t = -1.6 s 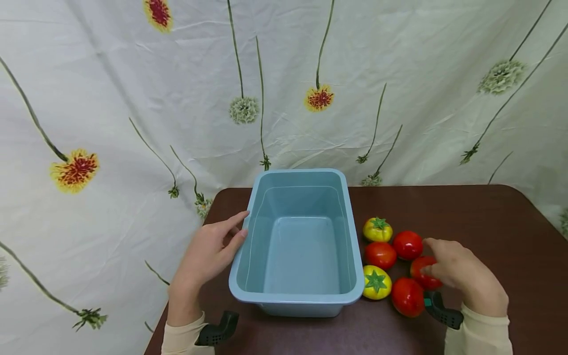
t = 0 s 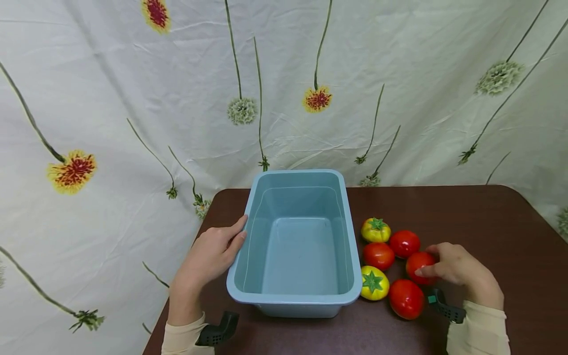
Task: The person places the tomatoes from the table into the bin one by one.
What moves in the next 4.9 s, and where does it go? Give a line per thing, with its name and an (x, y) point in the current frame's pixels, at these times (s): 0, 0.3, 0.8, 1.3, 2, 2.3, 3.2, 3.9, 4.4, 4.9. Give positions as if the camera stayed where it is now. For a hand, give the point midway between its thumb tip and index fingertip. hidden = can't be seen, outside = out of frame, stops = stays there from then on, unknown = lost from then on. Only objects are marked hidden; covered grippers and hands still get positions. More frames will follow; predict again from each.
red tomato with yellow top: (422, 267) (421, 260) (418, 241) (412, 224) (398, 211) (382, 215) (363, 223) (339, 236) (331, 242) (323, 291)
right hand: (411, 263) (410, 257) (405, 237) (402, 220) (387, 209) (374, 211) (354, 221) (329, 232) (318, 239) (323, 236)

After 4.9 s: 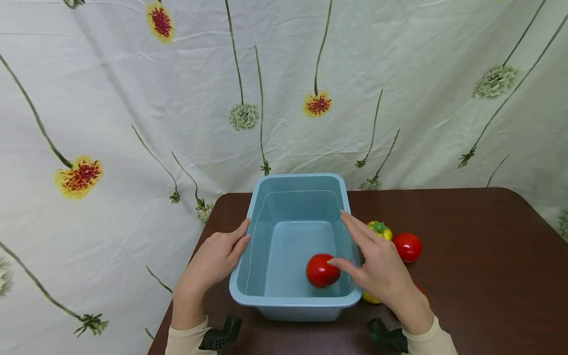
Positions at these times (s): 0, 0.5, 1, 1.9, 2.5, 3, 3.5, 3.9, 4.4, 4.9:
red tomato: (407, 248) (407, 248) (407, 248) (407, 248) (405, 245) (407, 247) (409, 245) (413, 236) (414, 228) (408, 222)
right hand: (324, 238) (374, 217) (387, 218) (388, 232) (390, 240) (394, 245) (396, 243) (400, 233) (400, 225) (394, 218)

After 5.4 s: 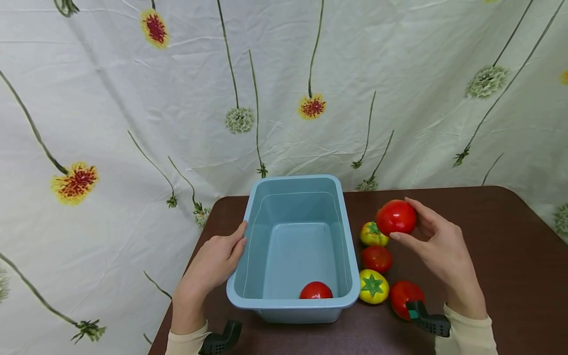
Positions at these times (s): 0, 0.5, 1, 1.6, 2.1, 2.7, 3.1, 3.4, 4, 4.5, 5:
red tomato: (396, 218) (384, 218) (372, 221) (346, 233) (339, 236) (312, 237) stops
right hand: (385, 215) (373, 215) (363, 218) (336, 228) (329, 234) (331, 236) (338, 232) (348, 228) (352, 246) (360, 251) (369, 255)

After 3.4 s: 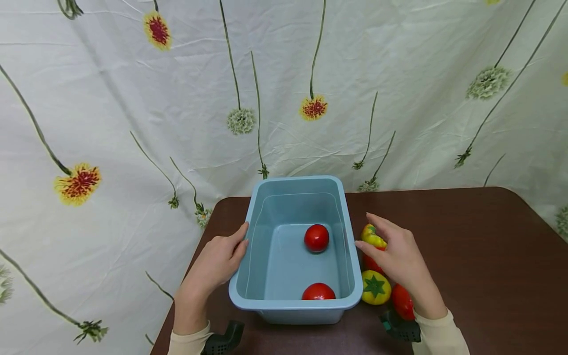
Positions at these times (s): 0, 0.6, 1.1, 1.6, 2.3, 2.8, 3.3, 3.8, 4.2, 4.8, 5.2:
red and yellow tomato: (372, 262) (372, 262) (374, 257) (381, 253) (384, 248) (387, 234) (390, 222) (387, 220) (383, 221) (371, 226) (360, 230)
right hand: (350, 229) (354, 246) (362, 252) (371, 256) (375, 249) (376, 234) (380, 222) (376, 220) (371, 221) (358, 226) (348, 230)

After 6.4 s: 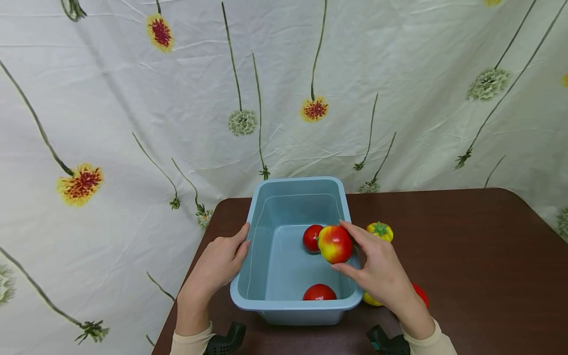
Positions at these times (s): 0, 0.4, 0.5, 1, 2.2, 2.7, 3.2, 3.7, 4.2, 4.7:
red and yellow tomato: (335, 245) (335, 245) (329, 256) (323, 241) stops
yellow-topped tomato with green star stem: (372, 300) (372, 300) (372, 300) (372, 300) (372, 300) (372, 300) (372, 300) (377, 290) stops
right hand: (324, 244) (323, 244) (324, 243) (330, 243) (351, 244) (350, 261) (351, 273) (356, 289) (359, 289) (358, 284)

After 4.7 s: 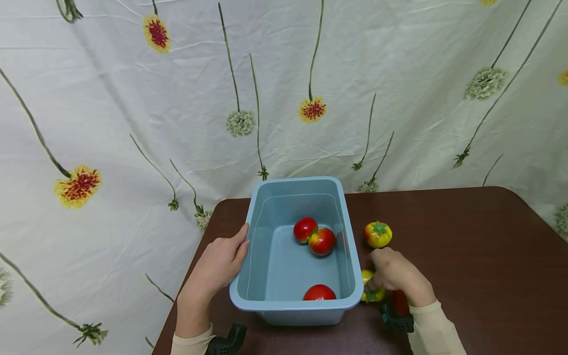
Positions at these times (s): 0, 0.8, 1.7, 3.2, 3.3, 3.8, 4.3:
yellow-topped tomato with green star stem: (372, 287) (371, 259) (373, 231) (350, 236) (349, 236) (348, 237) (301, 265)
right hand: (357, 283) (358, 254) (365, 226) (342, 231) (340, 232) (340, 235) (343, 236)

